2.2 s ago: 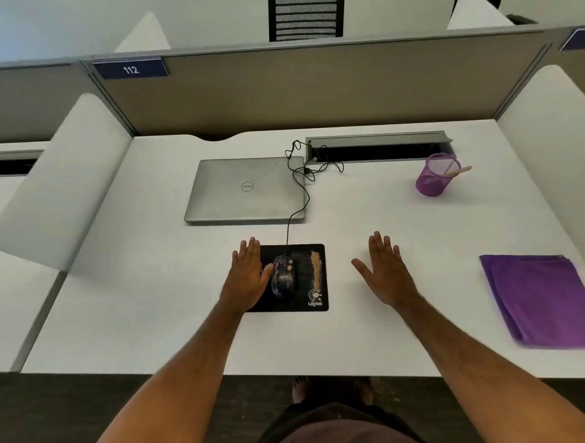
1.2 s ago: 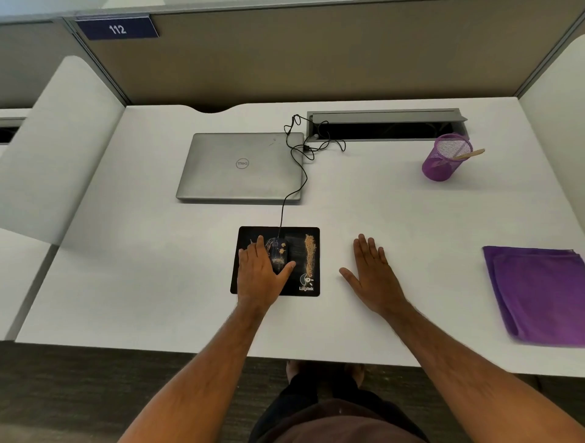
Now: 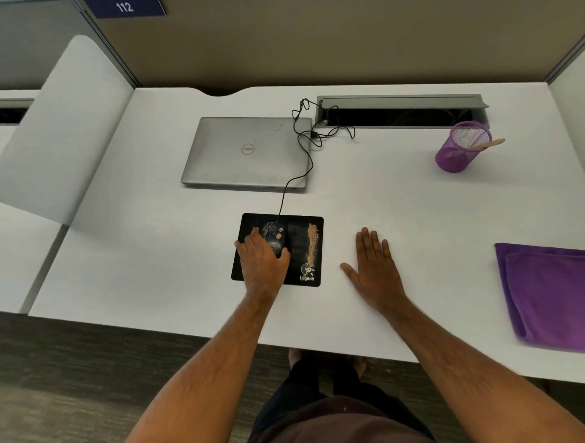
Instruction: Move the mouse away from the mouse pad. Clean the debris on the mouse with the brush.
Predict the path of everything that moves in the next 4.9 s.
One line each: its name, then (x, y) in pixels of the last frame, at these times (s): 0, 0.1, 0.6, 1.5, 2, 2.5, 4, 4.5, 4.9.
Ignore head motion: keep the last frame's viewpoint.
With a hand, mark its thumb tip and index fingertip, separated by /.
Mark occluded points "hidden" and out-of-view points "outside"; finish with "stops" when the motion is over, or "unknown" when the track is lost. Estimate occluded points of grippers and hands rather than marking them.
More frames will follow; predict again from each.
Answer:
black wired computer mouse: (273, 240) (269, 239) (231, 231) (204, 237) stops
left hand: (284, 250)/(254, 232) (279, 248)/(249, 231) (242, 241)/(213, 224) (210, 246)/(184, 231) (213, 244)/(186, 233) (239, 236)/(210, 220) (415, 187)/(400, 159) (417, 191)/(404, 164) (417, 191)/(404, 164)
right hand: (345, 265)/(363, 236) (346, 265)/(363, 236) (345, 263)/(363, 236) (344, 263)/(361, 236) (344, 264)/(362, 237) (346, 260)/(362, 235) (489, 152)/(508, 141) (491, 136)/(495, 137) (497, 131)/(495, 130)

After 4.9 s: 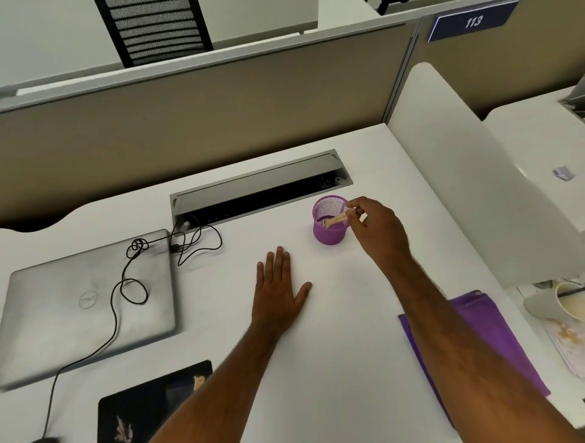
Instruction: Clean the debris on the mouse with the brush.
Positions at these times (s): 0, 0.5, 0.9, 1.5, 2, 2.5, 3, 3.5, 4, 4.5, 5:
black wired computer mouse: (45, 441) (45, 441) (45, 441) (45, 441) (45, 441) (45, 441) outside outside outside outside outside
small wooden brush with pink bristles: (341, 218) (355, 205) (314, 256) (227, 341) (183, 387) (120, 434) outside outside outside outside outside
left hand: (306, 282)/(283, 252) (284, 294)/(264, 260) (235, 343)/(210, 307) (122, 427)/(97, 392) outside/(59, 438) outside outside outside outside outside outside
right hand: (352, 209)/(351, 205) (393, 204)/(381, 201) (352, 263)/(344, 264) (253, 355)/(249, 357) (201, 404)/(199, 408) outside/(119, 440) outside outside outside outside outside

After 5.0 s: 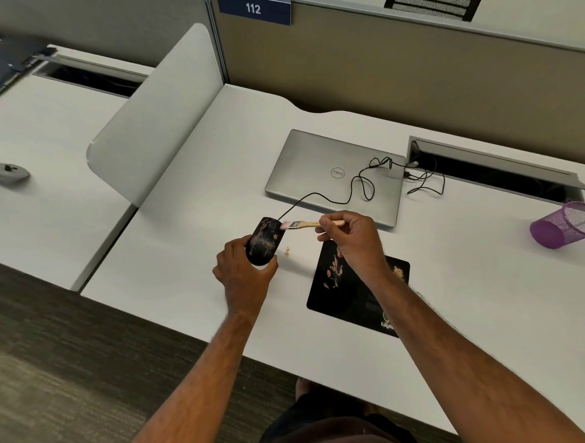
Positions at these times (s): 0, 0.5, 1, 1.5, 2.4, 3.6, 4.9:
small wooden brush with pink bristles: (312, 224) (309, 227) (307, 228) (297, 236) (307, 239) (301, 244) (306, 246)
right hand: (322, 219)/(320, 219) (317, 224)/(316, 223) (314, 227)/(313, 224) (303, 235)/(303, 229) (312, 242)/(311, 233) (311, 247)/(306, 238) (317, 246)/(315, 238)

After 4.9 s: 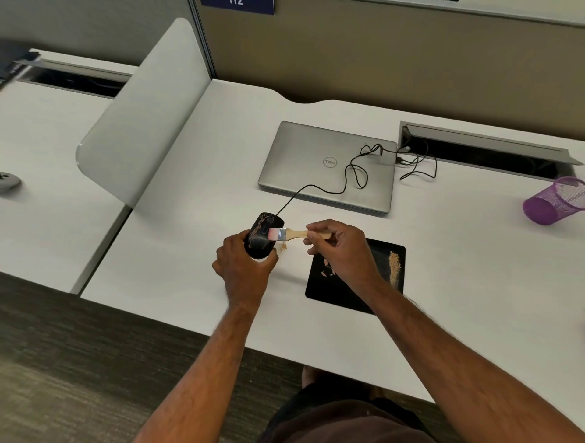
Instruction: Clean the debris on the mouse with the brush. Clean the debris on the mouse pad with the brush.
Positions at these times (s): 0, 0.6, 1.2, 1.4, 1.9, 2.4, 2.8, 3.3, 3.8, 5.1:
small wooden brush with pink bristles: (300, 235) (312, 230) (311, 217) (306, 219) (306, 215) (305, 222) (306, 230) (326, 239) (356, 249) (411, 258)
left hand: (278, 249)/(249, 235) (277, 253)/(249, 237) (275, 255)/(248, 237) (274, 255)/(247, 236) (272, 258)/(246, 237) (270, 256)/(245, 236) (271, 255)/(247, 236) (266, 258)/(245, 245) (272, 258)/(246, 249) (340, 271)/(317, 246)
right hand: (311, 234)/(309, 227) (322, 229)/(321, 223) (324, 211)/(321, 212) (318, 213)/(316, 214) (313, 213)/(314, 210) (313, 217)/(312, 217) (315, 222)/(313, 223) (339, 233)/(336, 234) (370, 244)/(365, 243) (421, 259)/(422, 255)

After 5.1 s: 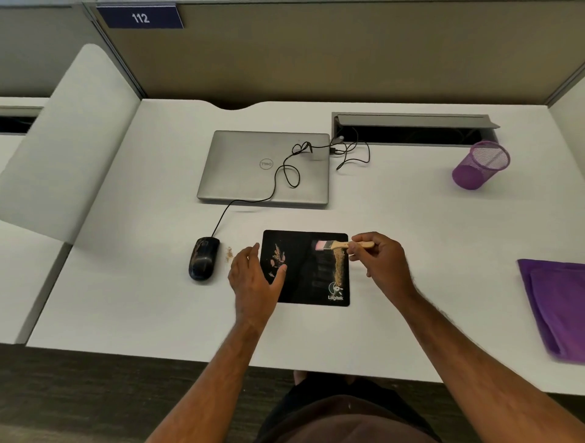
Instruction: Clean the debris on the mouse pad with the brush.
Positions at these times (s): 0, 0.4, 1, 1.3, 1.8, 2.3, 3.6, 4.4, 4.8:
small wooden brush with pink bristles: (344, 245) (359, 246) (356, 240) (355, 240) (364, 244) (355, 240) (361, 241) (346, 249) (359, 244)
left hand: (283, 269)/(257, 249) (312, 290)/(287, 265) (328, 308)/(313, 279) stops
right hand: (353, 244)/(354, 240) (365, 247)/(366, 241) (363, 241)/(363, 236) (361, 240)/(361, 235) (371, 241)/(373, 238) (359, 236)/(362, 232) (361, 234)/(364, 232) (349, 247)/(352, 243) (359, 242)/(362, 239)

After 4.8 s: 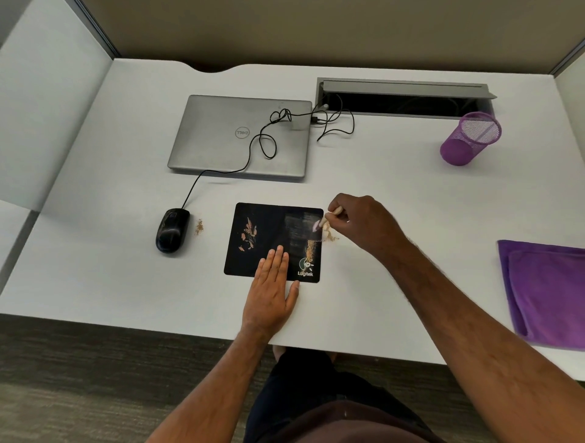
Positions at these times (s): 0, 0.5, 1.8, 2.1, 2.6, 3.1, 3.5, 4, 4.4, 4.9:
small wooden brush with pink bristles: (327, 218) (329, 223) (313, 245) (329, 243) (335, 250) (331, 255) (318, 262) (311, 266) (317, 260) (318, 257)
right hand: (327, 217)/(331, 214) (330, 222)/(334, 218) (315, 244)/(319, 238) (331, 239)/(333, 233) (336, 245)/(338, 239) (333, 252)/(336, 247) (321, 259)/(323, 252) (314, 265)/(317, 260) (320, 258)/(321, 255) (323, 257)/(324, 252)

